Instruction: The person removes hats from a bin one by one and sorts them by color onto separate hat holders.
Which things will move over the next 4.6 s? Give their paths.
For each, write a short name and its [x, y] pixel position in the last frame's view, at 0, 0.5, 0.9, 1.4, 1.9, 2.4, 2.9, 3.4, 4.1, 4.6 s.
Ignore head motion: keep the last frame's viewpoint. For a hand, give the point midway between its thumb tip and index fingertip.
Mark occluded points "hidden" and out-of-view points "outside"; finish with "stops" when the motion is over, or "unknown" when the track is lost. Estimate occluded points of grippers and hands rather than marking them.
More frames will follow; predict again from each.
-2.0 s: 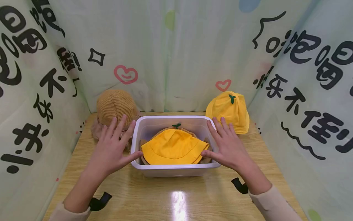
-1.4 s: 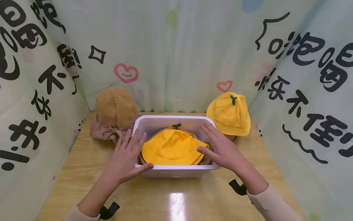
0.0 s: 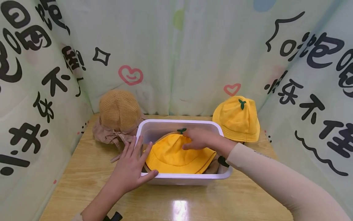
yellow bucket hat with green sprout: [180, 154] [179, 154] [179, 154] [179, 155] [179, 154] [182, 154] [184, 147] [188, 132] [208, 111] [226, 102]
right hand: [188, 142] [184, 142] [187, 141] [189, 143] [186, 141] [187, 138] [192, 129] [202, 115] [225, 94] [246, 82]

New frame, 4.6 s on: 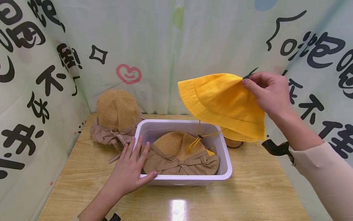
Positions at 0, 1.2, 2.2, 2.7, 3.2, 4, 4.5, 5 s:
yellow bucket hat with green sprout: [227, 104] [274, 94] [279, 87] [272, 92] [269, 90] [265, 87] [249, 96] [249, 99]
right hand: [247, 83] [303, 72] [311, 66] [295, 72] unknown

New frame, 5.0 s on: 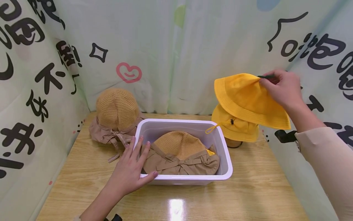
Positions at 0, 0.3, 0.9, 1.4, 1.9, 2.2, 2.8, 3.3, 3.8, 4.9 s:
yellow bucket hat with green sprout: [250, 99] [247, 102] [244, 106] [240, 112] [238, 113] [237, 112] [238, 111] [236, 111] [235, 112] [233, 113]
right hand: [264, 79] [261, 83] [260, 86] [256, 93] [258, 105] [256, 113] [251, 113] [251, 112] [247, 113] [246, 116]

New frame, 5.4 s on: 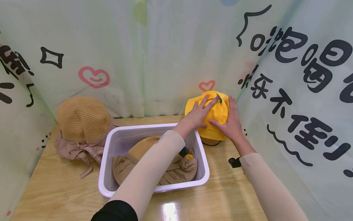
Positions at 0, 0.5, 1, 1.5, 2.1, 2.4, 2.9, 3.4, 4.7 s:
left hand: [216, 113] [212, 112] [205, 107] [186, 110] [138, 149] [136, 161] [140, 167] stops
right hand: [223, 109] [222, 111] [219, 108] [210, 111] [190, 125] [181, 133] [174, 139] [172, 146] [185, 148]

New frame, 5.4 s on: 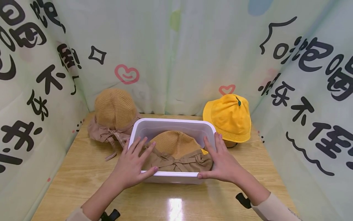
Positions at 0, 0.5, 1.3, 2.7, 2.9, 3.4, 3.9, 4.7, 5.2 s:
tan woven hat with brown bow brim: [175, 153] [175, 153] [175, 153] [175, 153] [175, 153] [176, 152] [177, 152] [176, 142] [171, 137]
left hand: [162, 154] [162, 153] [164, 156] [172, 145] [172, 140] [170, 141] [170, 141] [165, 133] [160, 127]

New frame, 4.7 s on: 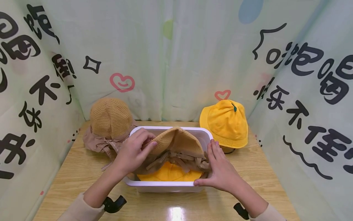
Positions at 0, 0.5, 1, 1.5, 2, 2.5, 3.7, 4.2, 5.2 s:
tan woven hat with brown bow brim: [172, 150] [166, 146] [154, 128] [135, 115] [121, 111] [116, 111] [126, 114] [132, 120] [137, 125]
left hand: [161, 142] [155, 136] [138, 122] [116, 109] [100, 102] [96, 102] [105, 106] [110, 104] [144, 112]

